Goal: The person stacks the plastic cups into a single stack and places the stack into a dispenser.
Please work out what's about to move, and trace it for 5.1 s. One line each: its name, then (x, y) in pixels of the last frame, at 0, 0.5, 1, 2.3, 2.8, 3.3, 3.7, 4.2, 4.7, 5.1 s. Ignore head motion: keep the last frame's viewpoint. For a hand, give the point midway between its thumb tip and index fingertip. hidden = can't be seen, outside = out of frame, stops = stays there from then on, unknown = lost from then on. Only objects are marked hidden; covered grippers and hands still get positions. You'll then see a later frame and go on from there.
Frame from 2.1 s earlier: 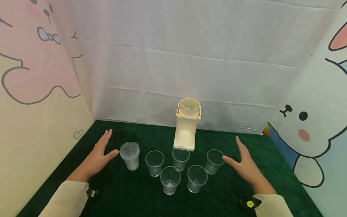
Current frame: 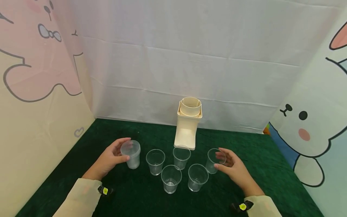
clear plastic cup: (215, 160) (215, 159) (213, 153) (203, 135) (183, 135) (166, 138) (153, 139) (143, 139) (133, 137) (133, 137)
right hand: (216, 154) (216, 152) (215, 147) (203, 130) (185, 128) (166, 133) (152, 134) (141, 133) (132, 132) (132, 131)

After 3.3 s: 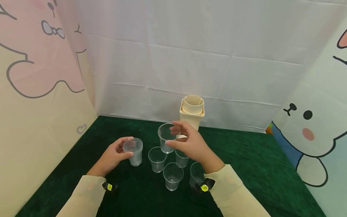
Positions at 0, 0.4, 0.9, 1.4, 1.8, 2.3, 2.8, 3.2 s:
clear plastic cup: (168, 137) (155, 138) (145, 137) (136, 135) (136, 135) (131, 135) (132, 141) (132, 144)
right hand: (168, 131) (154, 132) (144, 131) (135, 130) (135, 129) (130, 130) (129, 136) (130, 139)

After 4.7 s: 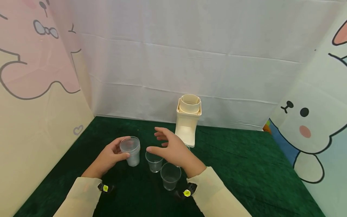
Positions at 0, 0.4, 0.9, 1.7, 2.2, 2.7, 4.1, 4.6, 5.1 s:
clear plastic cup: (197, 173) (197, 173) (197, 173) (197, 173) (197, 173) (197, 173) (198, 174) (198, 172) (201, 165)
right hand: (150, 137) (168, 137) (189, 140) (199, 152) (200, 161) (197, 164) (195, 169) (196, 166) (199, 160)

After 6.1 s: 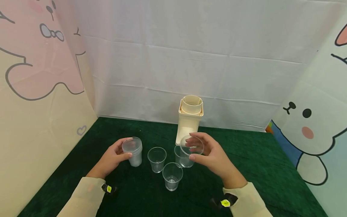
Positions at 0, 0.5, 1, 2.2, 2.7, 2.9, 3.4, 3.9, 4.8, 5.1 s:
clear plastic cup: (190, 151) (176, 145) (161, 140) (133, 136) (132, 135) (133, 135) (133, 135) (133, 139) (133, 148) (133, 149)
right hand: (188, 144) (173, 139) (158, 132) (130, 130) (128, 128) (130, 129) (129, 127) (129, 131) (130, 137) (133, 137)

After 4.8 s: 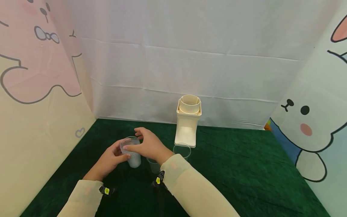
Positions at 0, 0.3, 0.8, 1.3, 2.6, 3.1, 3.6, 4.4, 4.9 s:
right hand: (128, 138) (132, 139) (137, 138) (146, 140) (189, 141) (190, 143) (187, 143) (183, 148) (181, 149)

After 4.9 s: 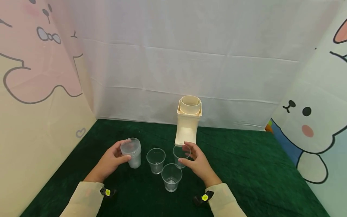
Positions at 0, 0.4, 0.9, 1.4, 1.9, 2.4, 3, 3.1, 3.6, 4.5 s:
clear plastic cup: (181, 156) (181, 156) (182, 155) (182, 153) (182, 151) (182, 149) (175, 148) (172, 146) (157, 144) (140, 137)
right hand: (181, 150) (181, 150) (181, 149) (181, 147) (182, 145) (183, 143) (175, 140) (172, 139) (156, 137) (138, 129)

